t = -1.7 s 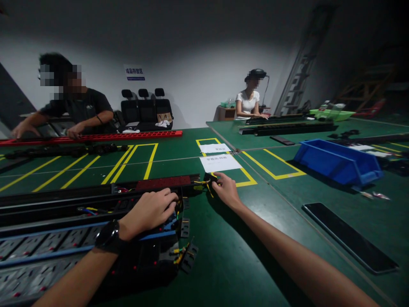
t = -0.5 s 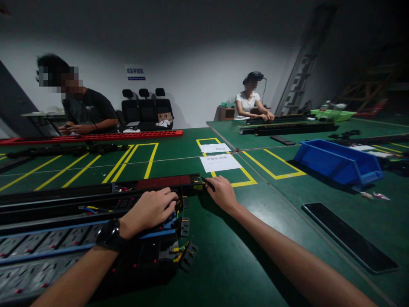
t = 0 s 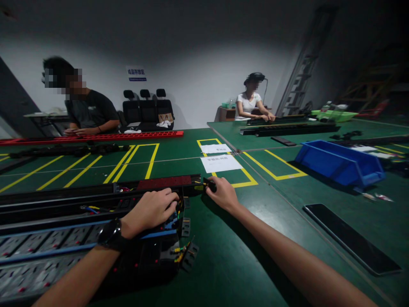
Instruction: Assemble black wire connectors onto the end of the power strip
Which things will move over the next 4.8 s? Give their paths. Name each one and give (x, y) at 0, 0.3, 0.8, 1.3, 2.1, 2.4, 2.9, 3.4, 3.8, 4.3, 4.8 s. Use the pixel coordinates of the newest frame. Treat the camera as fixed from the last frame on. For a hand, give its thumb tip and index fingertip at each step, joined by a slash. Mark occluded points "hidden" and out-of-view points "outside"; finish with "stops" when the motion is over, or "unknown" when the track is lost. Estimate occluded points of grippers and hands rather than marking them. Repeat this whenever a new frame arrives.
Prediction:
dark gray plastic end cap: (190, 257) (190, 257) (190, 257) (190, 256) (225, 213) (228, 219) (220, 224) stops
right hand: (208, 187)/(207, 181) (222, 177)/(215, 178) (223, 172)/(217, 175) (192, 266)/(187, 253) (220, 225)/(216, 206) (226, 230)/(219, 209) (199, 262)/(197, 256) (192, 252)/(194, 254) (189, 249)/(192, 250) (188, 247)/(192, 248) (187, 264)/(178, 254)

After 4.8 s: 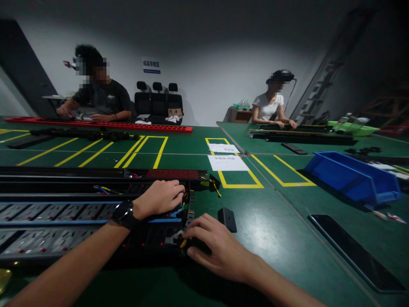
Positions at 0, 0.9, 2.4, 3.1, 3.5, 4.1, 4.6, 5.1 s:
dark gray plastic end cap: (190, 217) (190, 217) hidden (216, 215) (217, 205) (218, 215) (223, 206) (228, 216)
yellow-green wire with brass bolt: hidden hidden (189, 222) (188, 213) (182, 210) (195, 222) (211, 264) (211, 264)
left hand: (181, 194)/(180, 195) (181, 194)/(181, 195) (182, 194)/(181, 195) (185, 213)/(184, 214) (177, 212)/(177, 211) (193, 214)/(193, 217) (200, 219)/(204, 218) (178, 188)/(178, 189)
right hand: (189, 250)/(182, 240) (208, 219)/(202, 218) (214, 211)/(206, 206) (213, 214)/(206, 212) (222, 201)/(220, 199) (219, 206)/(213, 205) (230, 201)/(222, 195) (236, 223)/(230, 211)

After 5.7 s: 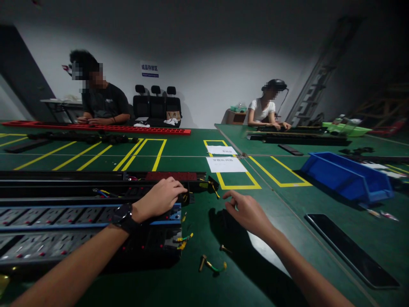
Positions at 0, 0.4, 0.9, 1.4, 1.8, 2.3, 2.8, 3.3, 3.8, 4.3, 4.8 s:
black wire connector block: (213, 182) (213, 182) (213, 182) (213, 182) (213, 182) (215, 181) (221, 177) (224, 180) stops
brass bolt: hidden hidden (187, 193) (194, 190) (215, 222) (219, 233) stops
yellow-green wire with brass bolt: (215, 191) (215, 191) (215, 191) (215, 191) (215, 191) (215, 191) (214, 189) (212, 188) (215, 196) (233, 200) (233, 198)
left hand: (177, 195)/(187, 192) (182, 191)/(185, 192) (183, 192)/(184, 193) (187, 192)/(188, 193) (210, 222)/(211, 224) (195, 194)/(191, 198) (186, 190)/(183, 197) (185, 192)/(182, 198) (185, 194)/(181, 199) (184, 196)/(179, 201) (183, 197)/(178, 204)
right hand: (227, 203)/(222, 200) (204, 201)/(203, 202) (201, 188)/(202, 197) (234, 213)/(238, 229) (239, 219)/(242, 232) (217, 184)/(220, 184) (218, 184)/(219, 188) (215, 189)/(215, 193) (217, 200)/(219, 203) (242, 187)/(238, 195) (251, 184)/(250, 188)

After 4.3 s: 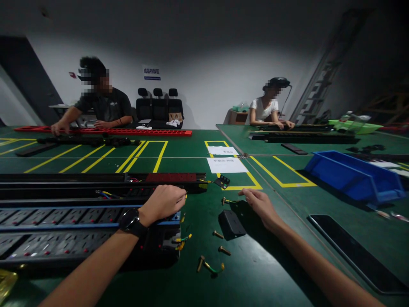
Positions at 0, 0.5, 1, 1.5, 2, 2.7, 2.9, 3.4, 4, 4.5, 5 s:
dark gray plastic end cap: (233, 223) (233, 223) (233, 223) (235, 222) (231, 209) (232, 208) (232, 214) stops
right hand: (242, 188)/(238, 196) (251, 184)/(250, 189) (248, 183)/(247, 192) (234, 241)/(219, 206) (229, 218)/(220, 200) (227, 212)/(224, 199) (227, 222)/(222, 206) (229, 230)/(219, 205) (229, 225)/(224, 203) (230, 226)/(223, 201) (230, 232)/(222, 200)

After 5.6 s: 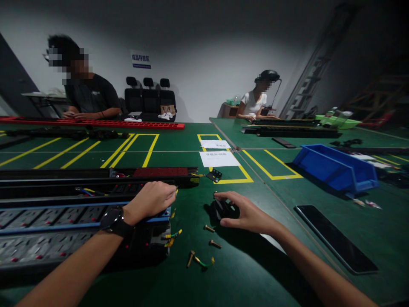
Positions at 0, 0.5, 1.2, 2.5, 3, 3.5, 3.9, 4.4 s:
right hand: (222, 224)/(212, 196) (224, 224)/(213, 205) (224, 230)/(213, 202) (222, 218)/(213, 197) (222, 217)/(214, 195) (225, 226)/(212, 198) (225, 223)/(215, 205) (223, 224)/(213, 204)

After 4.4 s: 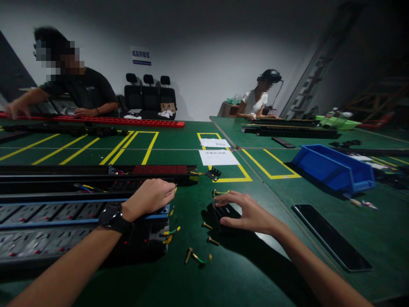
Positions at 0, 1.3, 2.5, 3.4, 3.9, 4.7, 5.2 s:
dark gray plastic end cap: (224, 212) (227, 201) (222, 206) (221, 210) (221, 210) (223, 213) (223, 210)
right hand: (222, 221)/(211, 202) (221, 207)/(214, 192) (218, 213)/(211, 201) (224, 238)/(210, 192) (222, 234)/(209, 195) (222, 232)/(210, 198) (220, 224)/(211, 199)

